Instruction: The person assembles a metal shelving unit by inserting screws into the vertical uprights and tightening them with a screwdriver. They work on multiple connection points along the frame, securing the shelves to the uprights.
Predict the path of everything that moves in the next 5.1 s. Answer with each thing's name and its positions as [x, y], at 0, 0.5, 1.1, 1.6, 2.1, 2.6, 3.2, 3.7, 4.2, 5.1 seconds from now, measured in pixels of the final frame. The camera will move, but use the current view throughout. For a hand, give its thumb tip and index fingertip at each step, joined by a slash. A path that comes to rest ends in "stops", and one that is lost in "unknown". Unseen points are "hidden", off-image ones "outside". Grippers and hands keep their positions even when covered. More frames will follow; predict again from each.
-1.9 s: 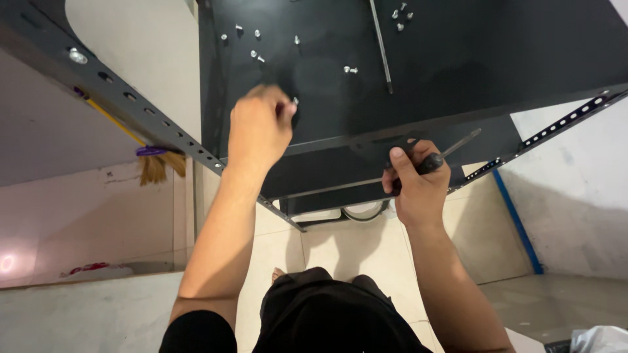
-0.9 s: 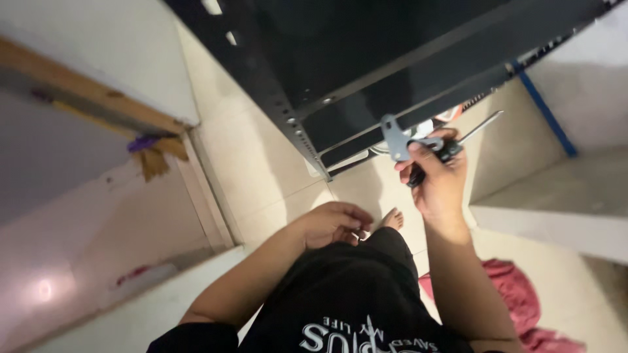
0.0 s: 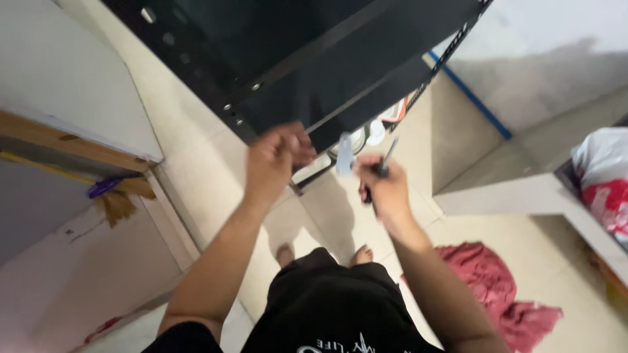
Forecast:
black-handled screwdriver: [382, 170] [357, 180] [332, 191] [314, 186] [297, 162] [287, 157] [296, 150] stops
silver screw: hidden [302, 123] hidden hidden [282, 147] hidden hidden hidden hidden hidden
left hand: [295, 138]/[304, 134] [286, 116]/[303, 116] [304, 181]/[319, 185] [269, 182]/[271, 184] [252, 130]/[266, 127] [263, 145]/[274, 138] [266, 138]/[276, 139] [262, 125]/[278, 132] [266, 124]/[279, 135] [282, 140]/[285, 135]

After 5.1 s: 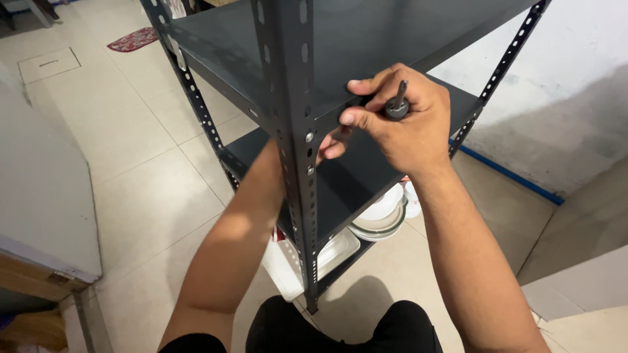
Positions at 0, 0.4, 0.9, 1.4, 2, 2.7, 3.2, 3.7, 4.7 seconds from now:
black-handled screwdriver: [396, 106] [392, 105] [420, 168] [396, 154] [402, 151] [396, 149] [412, 145] [417, 140] [400, 151]
silver screw: hidden hidden [346, 109] [342, 111] [342, 113] [345, 113] [358, 114] [362, 113] [354, 113]
left hand: [342, 123]/[345, 118] [331, 117]/[334, 116] [329, 110]/[338, 118] [328, 109]/[336, 120] [326, 129]/[335, 120] [324, 119]/[338, 124] [333, 106]/[353, 121] [343, 104]/[366, 107] [309, 108]/[340, 113]
right hand: [346, 112]/[376, 112] [342, 112]/[374, 111] [428, 194]/[431, 163] [421, 180]/[405, 169] [423, 183]/[407, 177] [412, 163]/[416, 148] [414, 139]/[420, 142] [418, 165]/[434, 133] [410, 148]/[406, 143]

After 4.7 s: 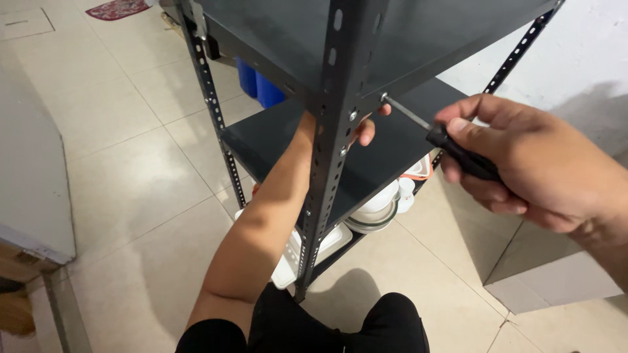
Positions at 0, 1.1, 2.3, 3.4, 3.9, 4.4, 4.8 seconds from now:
black-handled screwdriver: [439, 136] [444, 160] outside outside outside [379, 87] [322, 221]
dark metal corner bracket: hidden hidden hidden outside [96, 257] [180, 98] [263, 80]
silver screw: [384, 97] [393, 140] hidden hidden hidden hidden hidden
left hand: [340, 88]/[370, 95] [364, 146]/[371, 147] outside [381, 352]/[335, 282] [100, 254]/[114, 215] [170, 94]/[180, 90] [260, 78]/[268, 68]
right hand: [451, 133]/[443, 129] [449, 175]/[446, 163] outside outside unknown

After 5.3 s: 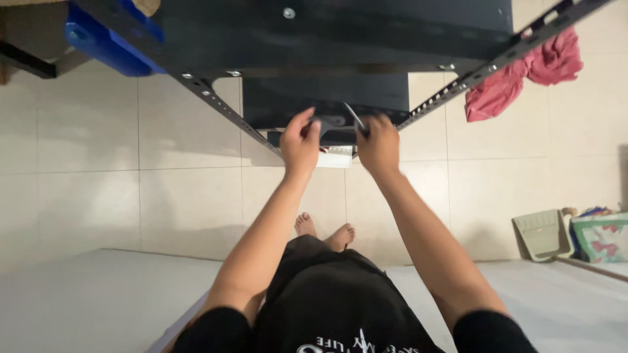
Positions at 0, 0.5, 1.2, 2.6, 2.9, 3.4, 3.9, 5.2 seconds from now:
black-handled screwdriver: [360, 125] [362, 87] [427, 158] [428, 146] [426, 144] [421, 158] [409, 212] [416, 257]
dark metal corner bracket: [327, 123] [322, 144] [382, 134] hidden hidden [369, 172] [380, 200] [396, 248]
left hand: [319, 123]/[314, 109] [316, 146]/[319, 132] [381, 127]/[382, 122] [397, 140]/[403, 136] [396, 137]/[402, 132] [375, 173]/[373, 168] [381, 192]/[377, 192] [393, 70]/[371, 66]
right hand: [359, 130]/[364, 125] [363, 93]/[366, 85] [409, 152]/[414, 151] [413, 136]/[419, 136] [413, 133]/[420, 133] [411, 149]/[413, 143] [400, 205]/[394, 204] [407, 250]/[402, 250]

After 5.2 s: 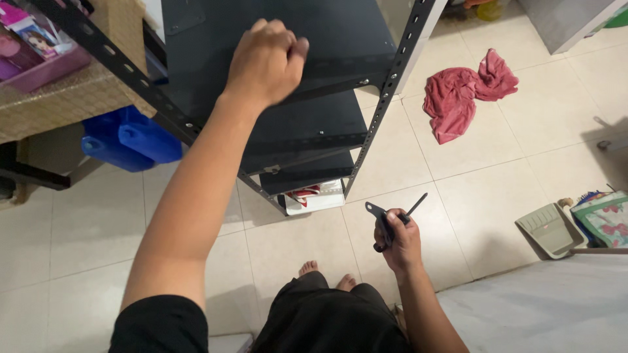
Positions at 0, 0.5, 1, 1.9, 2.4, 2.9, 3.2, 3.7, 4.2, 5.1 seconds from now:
black-handled screwdriver: [402, 219] [392, 219] [375, 191] [372, 196] [375, 193] [383, 195] [386, 194] [384, 192] [390, 192] [422, 205]
dark metal corner bracket: [382, 218] [370, 219] [351, 189] [353, 194] [356, 189] [363, 190] [365, 188] [363, 186] [340, 164] [340, 178]
silver screw: hidden hidden hidden hidden hidden hidden hidden hidden [375, 183] [406, 197]
left hand: [303, 44]/[289, 51] [295, 79]/[265, 104] [323, 162]/[314, 174] [331, 157]/[324, 157] [345, 163]/[340, 160] unknown
right hand: [391, 215]/[388, 219] [380, 215]/[379, 219] [359, 186]/[358, 188] [359, 192]/[359, 194] [362, 189]/[362, 190] [369, 190]/[369, 191] [371, 188]/[371, 190] [371, 186]/[370, 188] [377, 185]/[374, 186] [409, 198]/[409, 200]

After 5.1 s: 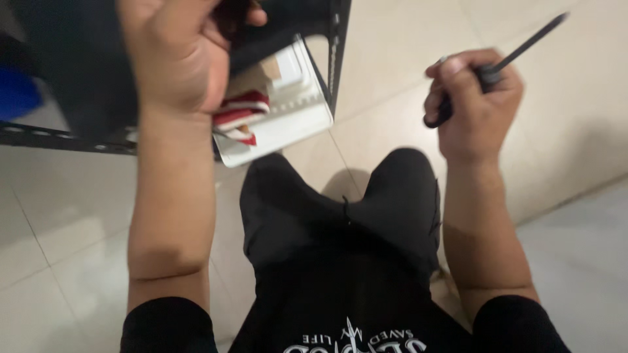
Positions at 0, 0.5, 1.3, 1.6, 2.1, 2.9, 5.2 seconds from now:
black-handled screwdriver: [489, 74] [434, 105] hidden hidden hidden hidden hidden
dark metal corner bracket: [231, 15] [182, 36] outside outside hidden hidden hidden
silver screw: [441, 61] outside hidden hidden hidden hidden hidden
left hand: outside [196, 38]/[188, 26] outside unknown
right hand: [450, 63]/[449, 70] [405, 98]/[403, 103] unknown

